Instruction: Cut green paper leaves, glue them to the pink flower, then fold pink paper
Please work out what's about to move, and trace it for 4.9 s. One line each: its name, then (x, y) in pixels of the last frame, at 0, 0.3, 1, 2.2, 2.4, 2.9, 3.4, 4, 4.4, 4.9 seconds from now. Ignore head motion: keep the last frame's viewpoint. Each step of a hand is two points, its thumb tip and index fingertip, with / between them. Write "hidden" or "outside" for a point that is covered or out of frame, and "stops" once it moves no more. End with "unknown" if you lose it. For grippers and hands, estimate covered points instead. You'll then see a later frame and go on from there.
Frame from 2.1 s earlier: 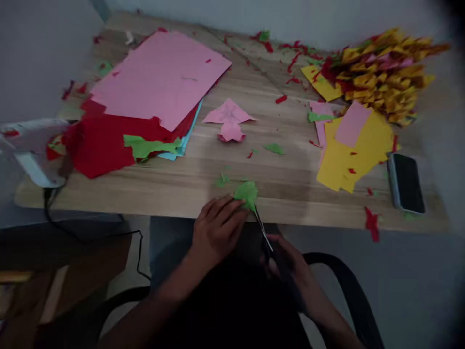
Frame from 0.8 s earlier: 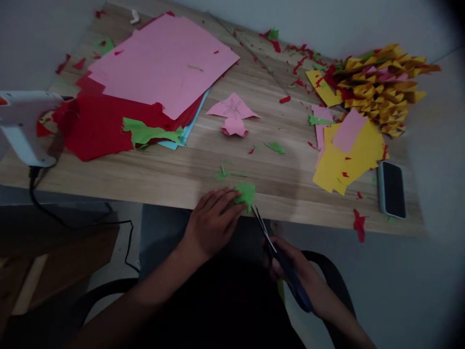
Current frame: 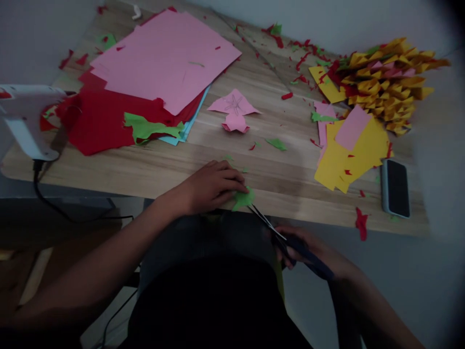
dark-handled scissors: (285, 240) (286, 237) (284, 242) (264, 240) (265, 239) (285, 245) (287, 243) (277, 237) (273, 240) (270, 230)
small green paper leaf cutout: (243, 199) (244, 200) (246, 198) (247, 183) stops
left hand: (237, 191)/(248, 193) (239, 194)/(244, 196) (241, 196)/(244, 194) (240, 194)/(241, 185) (240, 192)/(240, 187) (242, 197)/(245, 186) (242, 197)/(245, 184) stops
right hand: (285, 249)/(268, 236) (282, 248)/(266, 236) (274, 256)/(264, 237) (246, 239)/(250, 228) (250, 241)/(253, 232) (273, 245)/(269, 235) (275, 251)/(266, 237) (266, 242)/(263, 228) (266, 250)/(268, 228) (261, 238)/(261, 218)

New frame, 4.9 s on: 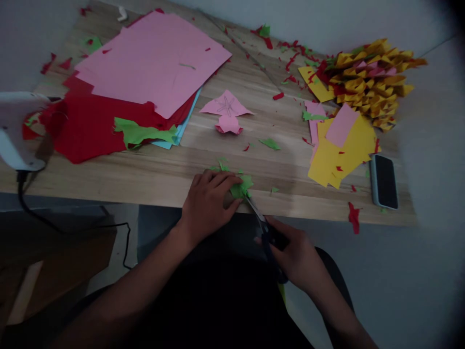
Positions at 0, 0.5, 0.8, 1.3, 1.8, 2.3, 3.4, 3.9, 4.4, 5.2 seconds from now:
dark-handled scissors: (267, 230) (264, 227) (263, 224) (267, 227) (279, 222) (294, 208) (294, 216) (290, 215) (291, 213) (284, 162)
small green paper leaf cutout: (243, 186) (242, 185) (243, 185) (244, 186) (245, 188) (245, 187) (244, 191) (244, 191) (244, 191) (228, 174)
left hand: (237, 199)/(240, 182) (238, 199)/(240, 182) (237, 200)/(241, 182) (237, 199)/(241, 183) (237, 198)/(238, 192) (243, 193)/(242, 186) (250, 154)/(238, 164) (198, 150)/(186, 166) (238, 197)/(240, 175) (228, 168)/(217, 155)
right hand: (258, 238)/(257, 218) (265, 241)/(263, 217) (266, 241)/(261, 218) (272, 241)/(266, 221) (274, 239)/(280, 218) (295, 222)/(297, 199) (294, 228)/(301, 207) (292, 227)/(298, 207) (292, 226)/(299, 206) (285, 171)/(293, 155)

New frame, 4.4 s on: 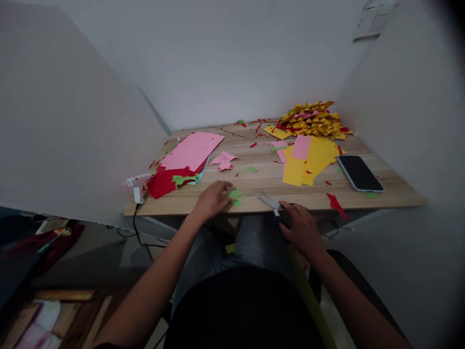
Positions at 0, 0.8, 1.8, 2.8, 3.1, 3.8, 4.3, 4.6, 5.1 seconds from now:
dark-handled scissors: (276, 208) (265, 177) (271, 171) stops
small green paper leaf cutout: (235, 196) (222, 185) (224, 152) (226, 160) stops
left hand: (232, 199)/(231, 187) (218, 180)/(217, 179) (219, 165)/(219, 158) (223, 164)/(225, 157) stops
right hand: (283, 221)/(279, 202) (267, 183)/(271, 172) (227, 151)/(226, 153) (230, 160)/(228, 157) (232, 157)/(225, 159) (230, 160)/(226, 162) (232, 156)/(227, 157) (232, 160)/(226, 161) (232, 159)/(225, 162)

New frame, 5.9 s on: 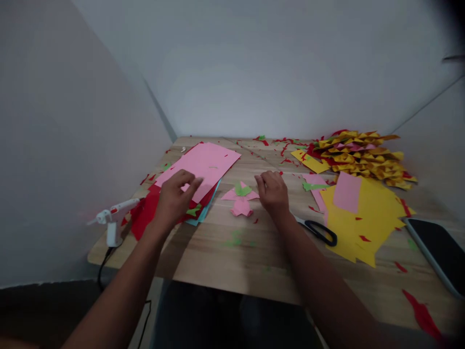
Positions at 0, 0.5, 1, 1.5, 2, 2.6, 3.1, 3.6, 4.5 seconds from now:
dark-handled scissors: (313, 228) (313, 228) (313, 228) (300, 229) (311, 232) (300, 245) (284, 252) (285, 249) (287, 241)
large ragged green paper piece: (193, 209) (193, 209) (171, 205) (220, 225) (244, 240) (260, 230) (254, 224) (259, 224) (266, 230)
left hand: (200, 178)/(195, 187) (179, 192)/(181, 184) (176, 199)/(173, 204) (226, 231)/(227, 226) (252, 252)/(250, 242) (265, 233)/(265, 226) (255, 228)/(254, 223) (260, 231)/(256, 226) (270, 236)/(265, 233)
right hand: (257, 175)/(257, 183) (257, 179)/(254, 179) (269, 171)/(268, 172) (315, 240)/(312, 224) (313, 243)/(309, 219) (293, 252)/(301, 231) (280, 254)/(283, 232) (278, 253)/(283, 229) (282, 242)/(287, 228)

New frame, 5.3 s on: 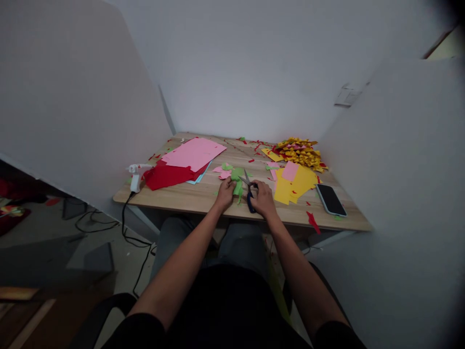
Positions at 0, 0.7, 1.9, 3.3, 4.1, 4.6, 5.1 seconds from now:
large ragged green paper piece: (238, 182) (237, 185) (236, 186) (236, 189) (219, 188) (207, 187) (207, 187)

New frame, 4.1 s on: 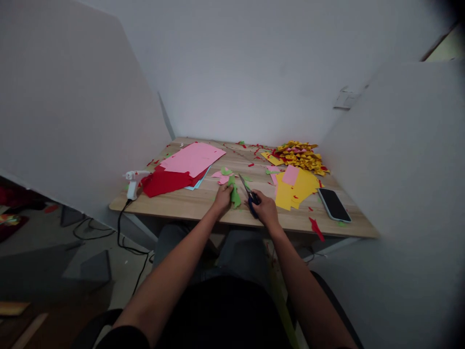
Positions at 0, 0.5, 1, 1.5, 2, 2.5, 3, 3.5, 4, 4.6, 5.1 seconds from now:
dark-handled scissors: (250, 194) (247, 195) (248, 201) (247, 208) (256, 197) (245, 194) (239, 196) stops
large ragged green paper piece: (218, 194) (206, 193) stops
right hand: (248, 199)/(250, 191) (246, 201)/(249, 193) (249, 205)/(246, 195) (249, 209)/(245, 200) (257, 202)/(257, 193) (245, 193)/(246, 191) (232, 165)/(233, 169) (232, 167)/(232, 170) (233, 166)/(233, 169) (229, 172)/(229, 175) (224, 175)/(224, 177)

